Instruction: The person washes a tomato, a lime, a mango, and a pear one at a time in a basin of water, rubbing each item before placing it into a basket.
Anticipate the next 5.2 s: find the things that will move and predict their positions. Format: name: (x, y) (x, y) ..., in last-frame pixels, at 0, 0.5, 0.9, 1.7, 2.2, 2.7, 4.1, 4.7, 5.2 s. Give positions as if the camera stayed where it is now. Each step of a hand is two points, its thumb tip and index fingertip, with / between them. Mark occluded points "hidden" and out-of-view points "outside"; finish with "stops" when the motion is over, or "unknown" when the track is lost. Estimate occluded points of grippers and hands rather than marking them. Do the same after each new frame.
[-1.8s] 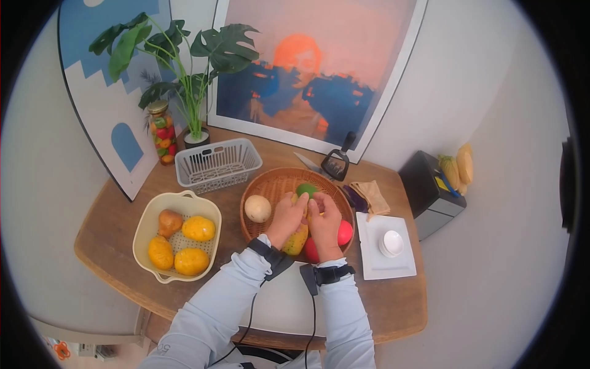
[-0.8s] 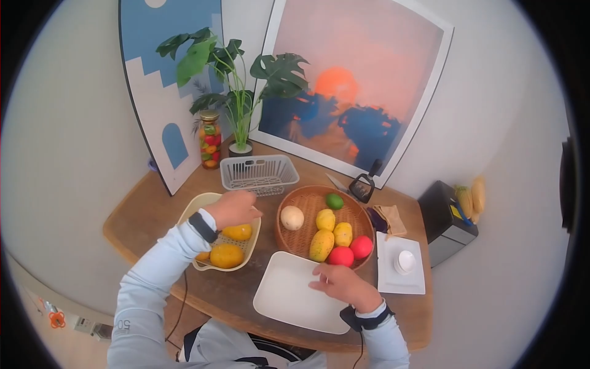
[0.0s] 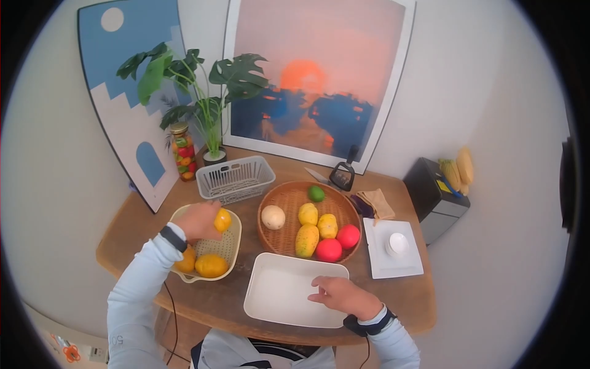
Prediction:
yellow mango: (219, 220) (307, 292) (308, 286) (309, 291) (307, 296) (308, 290) (312, 291) (311, 293) (310, 299)
left hand: (221, 236)/(219, 212) (297, 304)/(305, 284) (301, 291)/(308, 284) (304, 292)/(305, 285) (301, 295)/(301, 287) (305, 300)/(305, 288) (310, 304)/(308, 288) (308, 306)/(305, 293) (306, 313)/(307, 301)
right hand: (312, 298)/(315, 286) (314, 304)/(320, 291) (314, 305)/(319, 292) (312, 299)/(315, 285) (311, 301)/(313, 289) (307, 303)/(307, 281) (316, 305)/(318, 281) (312, 302)/(313, 283) (311, 315)/(303, 296)

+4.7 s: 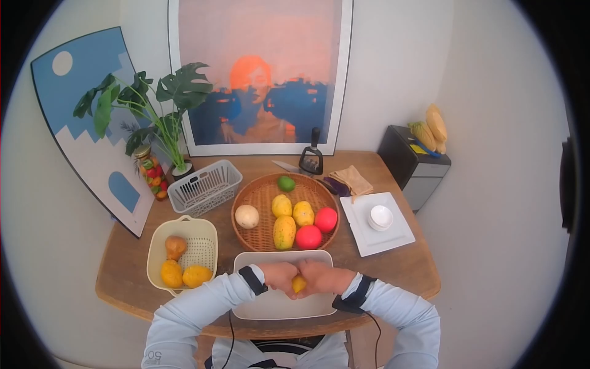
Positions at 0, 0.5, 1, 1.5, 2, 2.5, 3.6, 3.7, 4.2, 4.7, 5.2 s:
yellow mango: (299, 284) (298, 290) (294, 286) (299, 258) (290, 198) (283, 207) (281, 205) (277, 203) (279, 203) (281, 202) (286, 202)
left hand: (297, 298)/(292, 285) (296, 305)/(296, 293) (293, 300)/(295, 287) (298, 274)/(301, 260) (284, 184)/(288, 189) (278, 191)/(284, 199) (273, 191)/(273, 195) (270, 190)/(272, 194) (275, 193)/(272, 193) (281, 193)/(278, 189) (285, 195)/(280, 190)
right hand: (300, 293)/(298, 274) (301, 307)/(291, 288) (300, 297)/(299, 275) (303, 272)/(304, 255) (298, 185)/(298, 192) (289, 195)/(292, 192) (284, 200)/(290, 195) (280, 201)/(287, 195) (285, 196)/(287, 197) (291, 195)/(290, 198) (293, 193)/(297, 190)

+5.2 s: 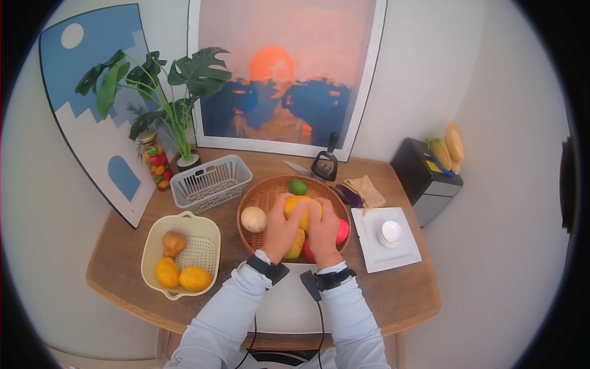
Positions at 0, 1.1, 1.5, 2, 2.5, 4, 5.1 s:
left hand: (301, 204)/(295, 198) (291, 197)/(293, 202) (289, 198)/(292, 202) (285, 194)/(291, 203) stops
right hand: (310, 203)/(314, 199) (305, 206)/(308, 203) (301, 204)/(304, 203) (291, 213)/(307, 193) (291, 214)/(303, 194) (288, 219)/(297, 200) (299, 208)/(301, 199)

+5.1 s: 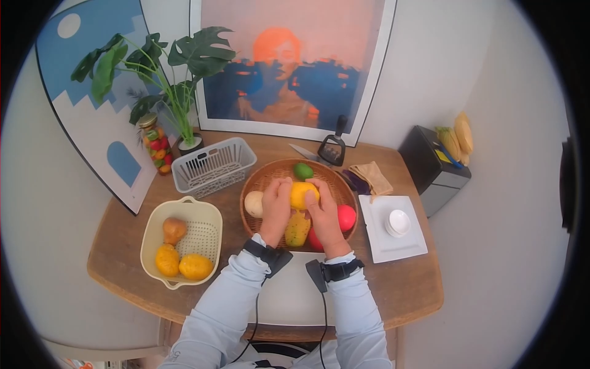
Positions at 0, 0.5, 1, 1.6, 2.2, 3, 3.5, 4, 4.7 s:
yellow mango: (302, 196) (303, 197) (302, 196) (302, 194) (301, 195) (303, 198) (302, 197) (302, 193) (293, 188)
right hand: (306, 193)/(308, 183) (303, 198)/(307, 185) (296, 206)/(306, 181) (295, 204)/(308, 180) (298, 202)/(307, 182) (301, 198)/(307, 187) (301, 197)/(308, 186) (304, 198)/(310, 180) (302, 193)/(303, 200)

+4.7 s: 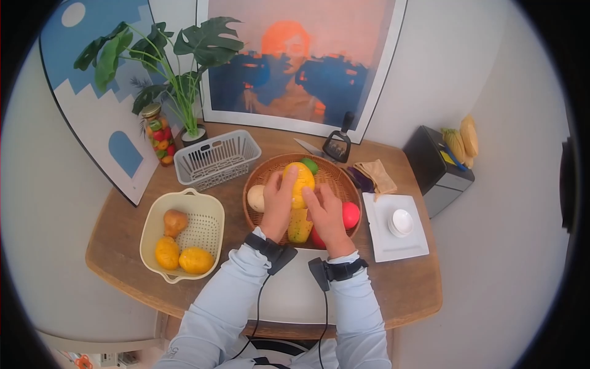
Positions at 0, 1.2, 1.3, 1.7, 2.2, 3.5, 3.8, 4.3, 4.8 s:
yellow mango: (299, 183) (319, 195) (319, 194) (317, 193) (315, 193) (313, 194) stops
left hand: (294, 171)/(298, 173) (317, 182)/(322, 188) (323, 188)/(323, 189) (303, 173)/(314, 189) (305, 174)/(314, 188) (307, 178)/(309, 188) (313, 181)/(311, 188) stops
right hand: (308, 189)/(309, 196) (325, 181)/(333, 180) (330, 180)/(334, 182) (318, 184)/(326, 182) (316, 185)/(322, 182) (314, 186)/(318, 186) (322, 183)/(320, 194) (325, 181)/(316, 192) (324, 181)/(314, 189)

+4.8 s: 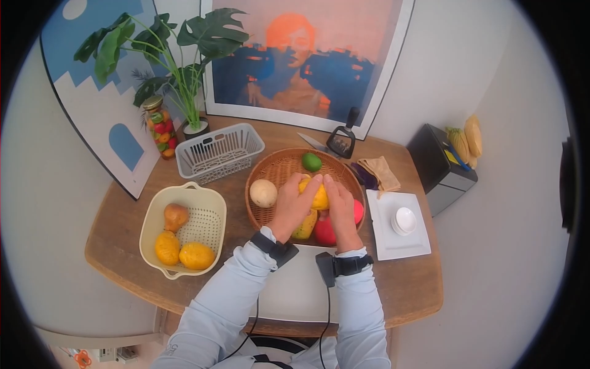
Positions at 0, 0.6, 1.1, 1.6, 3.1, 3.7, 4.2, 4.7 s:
yellow mango: (315, 193) (316, 193) (313, 189) (316, 186) (318, 188) (311, 179) (316, 195) (315, 190)
left hand: (318, 178)/(313, 184) (317, 179)/(314, 184) (312, 176)/(305, 176) (311, 171)/(309, 181) (312, 175)/(316, 174) (306, 172)/(304, 168) (315, 174)/(322, 178) (307, 172)/(313, 180)

